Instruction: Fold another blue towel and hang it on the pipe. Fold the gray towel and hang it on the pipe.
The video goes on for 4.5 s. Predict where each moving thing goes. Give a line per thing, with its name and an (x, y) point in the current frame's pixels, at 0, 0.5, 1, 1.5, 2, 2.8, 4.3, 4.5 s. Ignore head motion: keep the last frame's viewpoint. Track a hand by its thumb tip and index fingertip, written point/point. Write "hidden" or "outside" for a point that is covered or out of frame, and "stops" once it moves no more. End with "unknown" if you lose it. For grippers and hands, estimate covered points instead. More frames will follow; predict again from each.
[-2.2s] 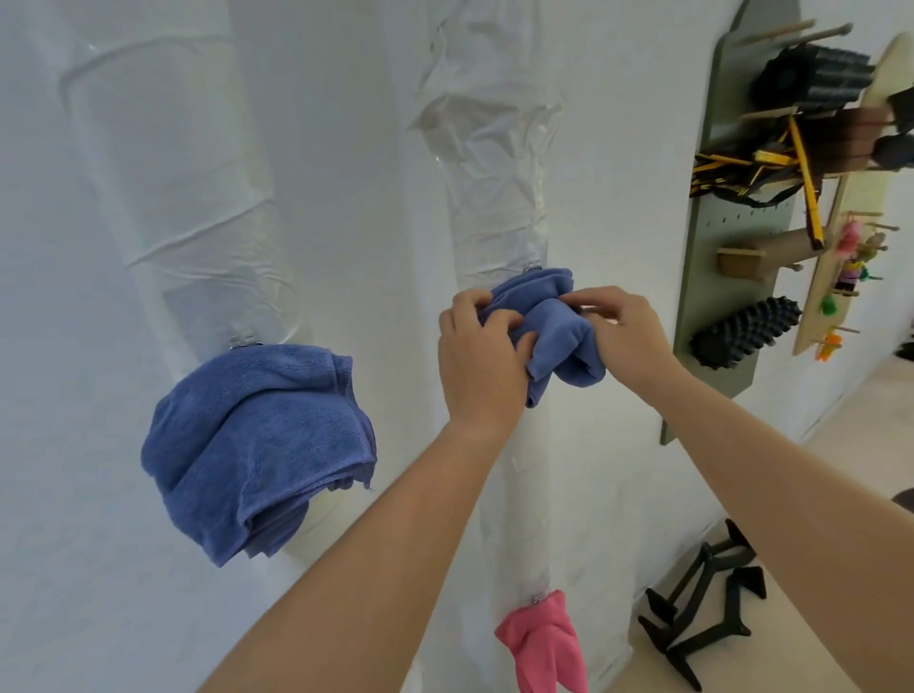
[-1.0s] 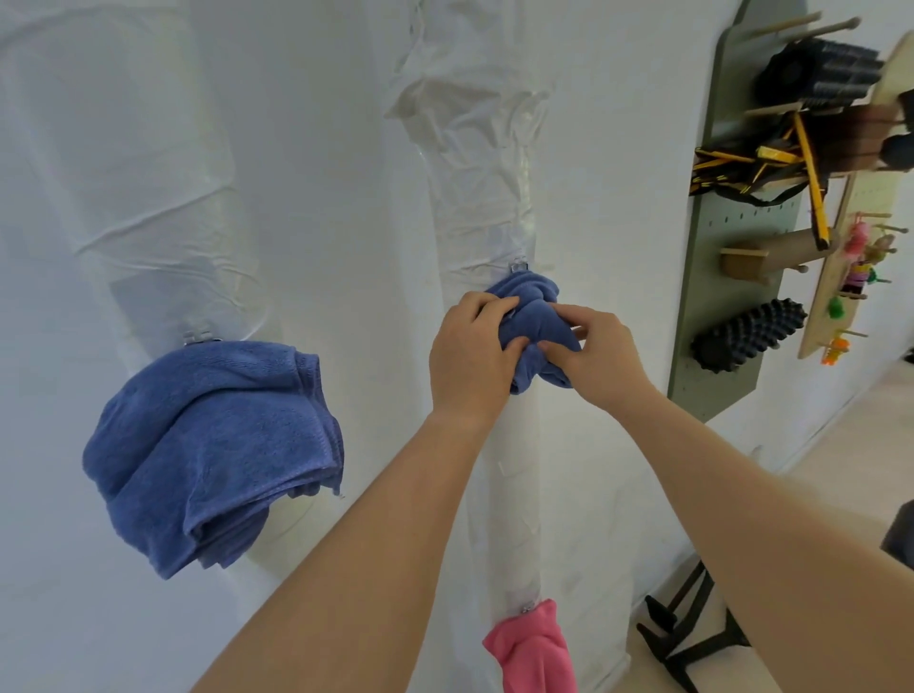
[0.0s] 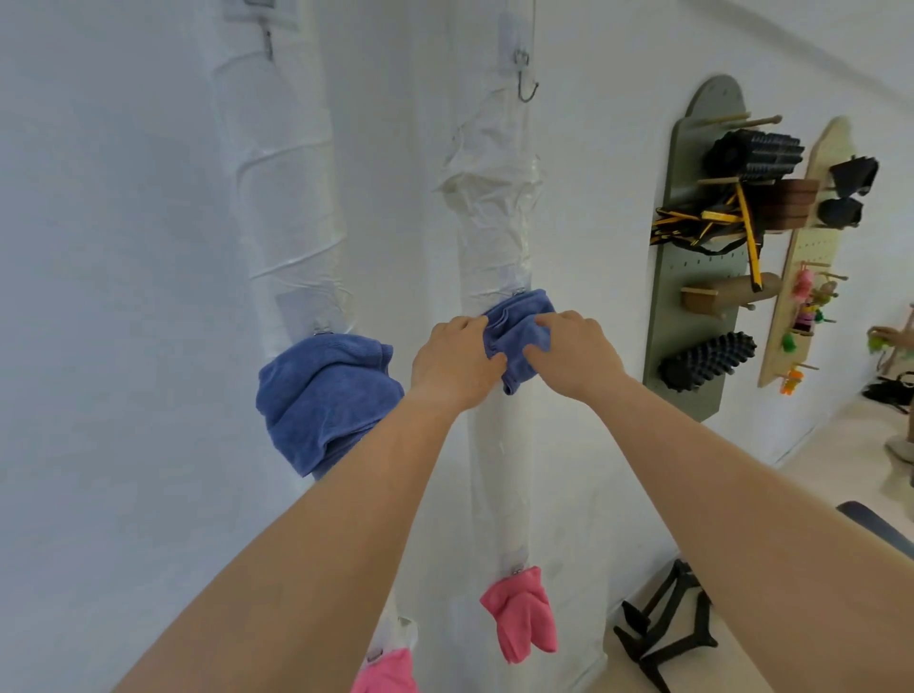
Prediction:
left hand: (501, 349)/(489, 328) (308, 483)/(310, 471) outside unknown
right hand: (533, 348)/(536, 341) (395, 476)/(432, 418) outside unknown

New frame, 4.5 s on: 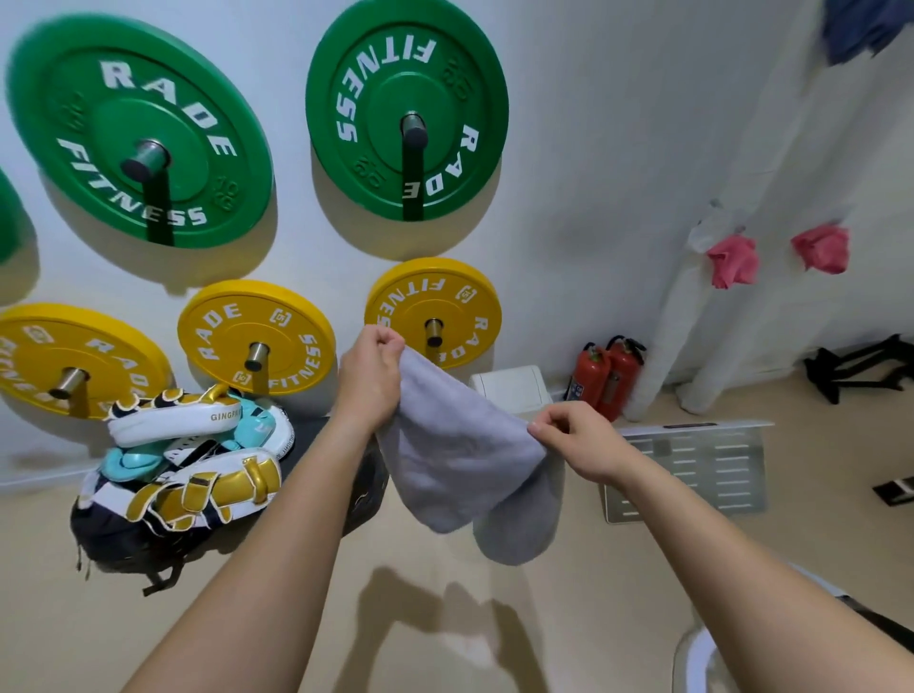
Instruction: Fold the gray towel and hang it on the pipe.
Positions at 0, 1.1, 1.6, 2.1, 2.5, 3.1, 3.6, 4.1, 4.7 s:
gray towel: (468, 450) (455, 434) (471, 467) (514, 526) (527, 544) (530, 527) (516, 523) (516, 522) (470, 506)
left hand: (394, 338)/(399, 342) (431, 338)/(436, 347) (360, 346)/(364, 352) (472, 456)/(462, 451) (502, 481)/(503, 472) (498, 472)/(501, 467) (498, 470)/(508, 465) (474, 449)/(486, 443) (461, 436)/(478, 435)
right hand: (529, 426)/(540, 445) (497, 438)/(518, 442) (572, 477)/(585, 496) (548, 480)/(538, 485) (530, 508)/(534, 495) (508, 478)/(515, 470) (511, 461)/(518, 467) (507, 474)/(517, 477) (486, 473)/(498, 474)

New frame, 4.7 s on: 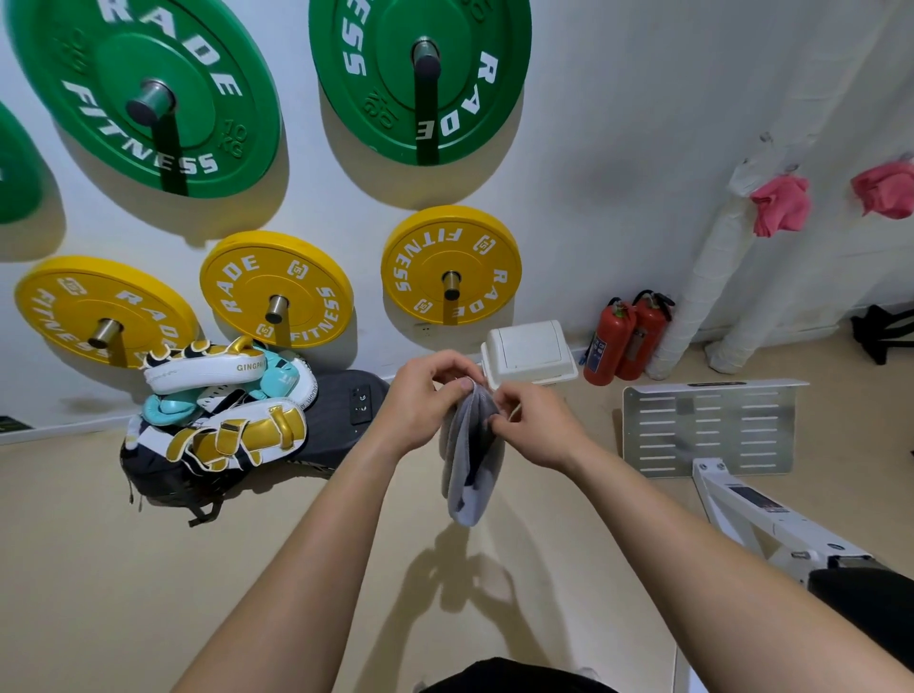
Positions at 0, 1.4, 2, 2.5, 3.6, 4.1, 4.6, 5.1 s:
gray towel: (471, 451) (482, 460) (511, 385) (518, 404) (505, 493) (487, 473) (488, 450) (470, 421)
left hand: (465, 383)/(481, 382) (389, 367)/(396, 365) (393, 363)/(400, 359) (399, 377)/(405, 374) (505, 440)/(504, 435) (481, 446)/(489, 431) (436, 431)/(425, 423) (447, 388)/(443, 346)
right hand: (491, 421)/(503, 422) (590, 462)/(591, 481) (608, 337)/(607, 338) (602, 322)/(599, 327) (506, 439)/(501, 438) (498, 439)/(494, 431) (528, 405)/(527, 406) (531, 370)/(519, 366)

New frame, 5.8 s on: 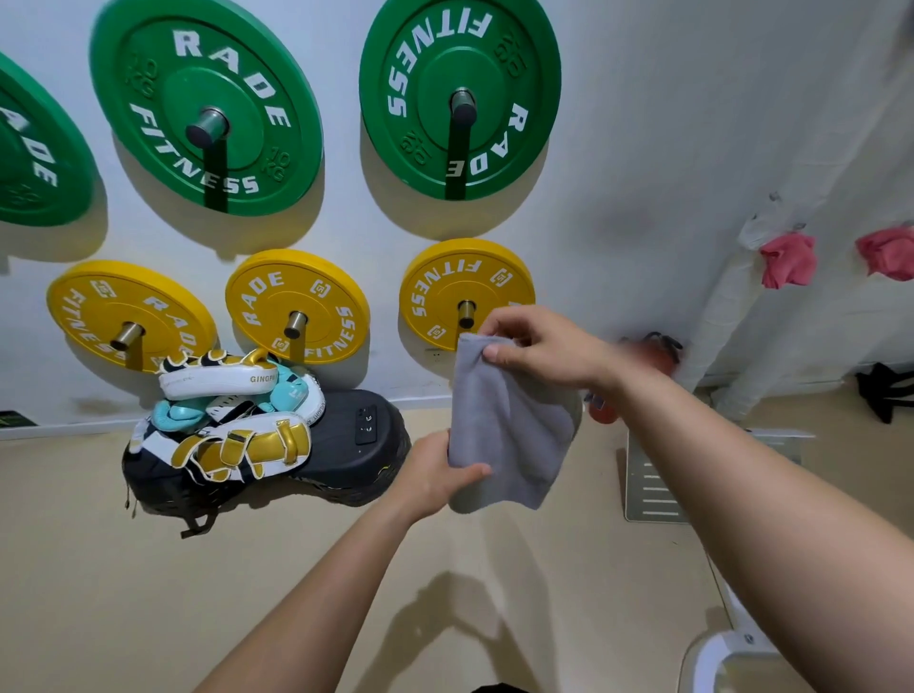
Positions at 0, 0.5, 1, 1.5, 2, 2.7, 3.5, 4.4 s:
gray towel: (511, 421) (502, 406) (513, 454) (521, 483) (553, 455) (720, 410) (870, 105) outside
left hand: (489, 469)/(479, 451) (398, 404)/(398, 413) (438, 404)/(428, 410) (518, 431)/(522, 438) (539, 428)/(551, 429) (691, 365)/(665, 363) (851, 50)/(827, 62) outside
right hand: (482, 352)/(479, 351) (609, 356)/(612, 362) (587, 424)/(595, 435) (517, 451)/(529, 446) (578, 458)/(573, 441) (740, 384)/(751, 382) (902, 70)/outside outside

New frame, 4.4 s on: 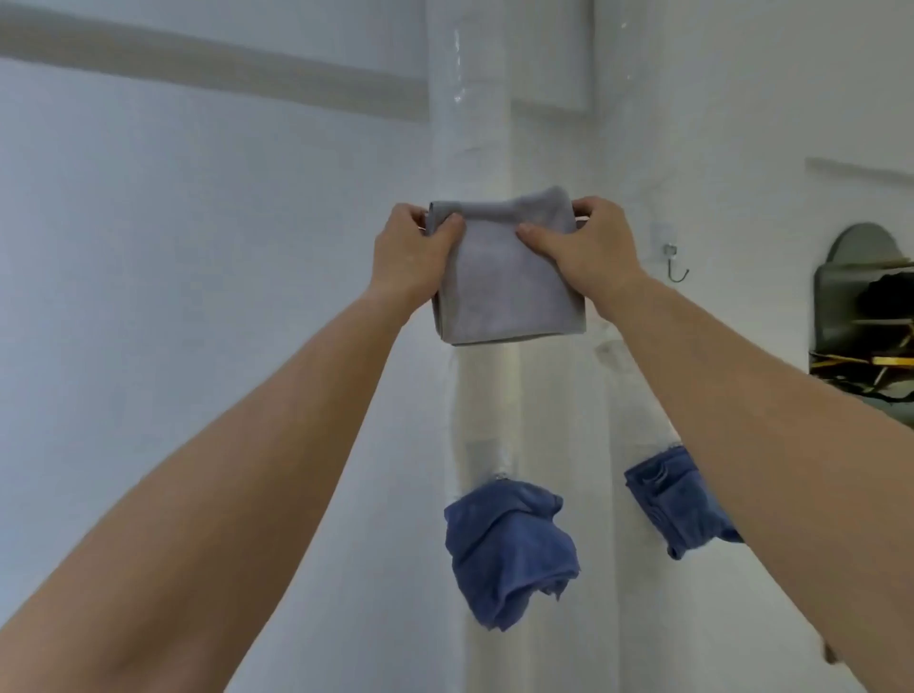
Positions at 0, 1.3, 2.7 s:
gray towel: (506, 270) (489, 285) (489, 286)
left hand: (458, 211)/(434, 222) (482, 270)/(482, 254) (480, 273)/(476, 258)
right hand: (516, 228)/(549, 219) (495, 285)/(500, 256) (494, 279)/(492, 264)

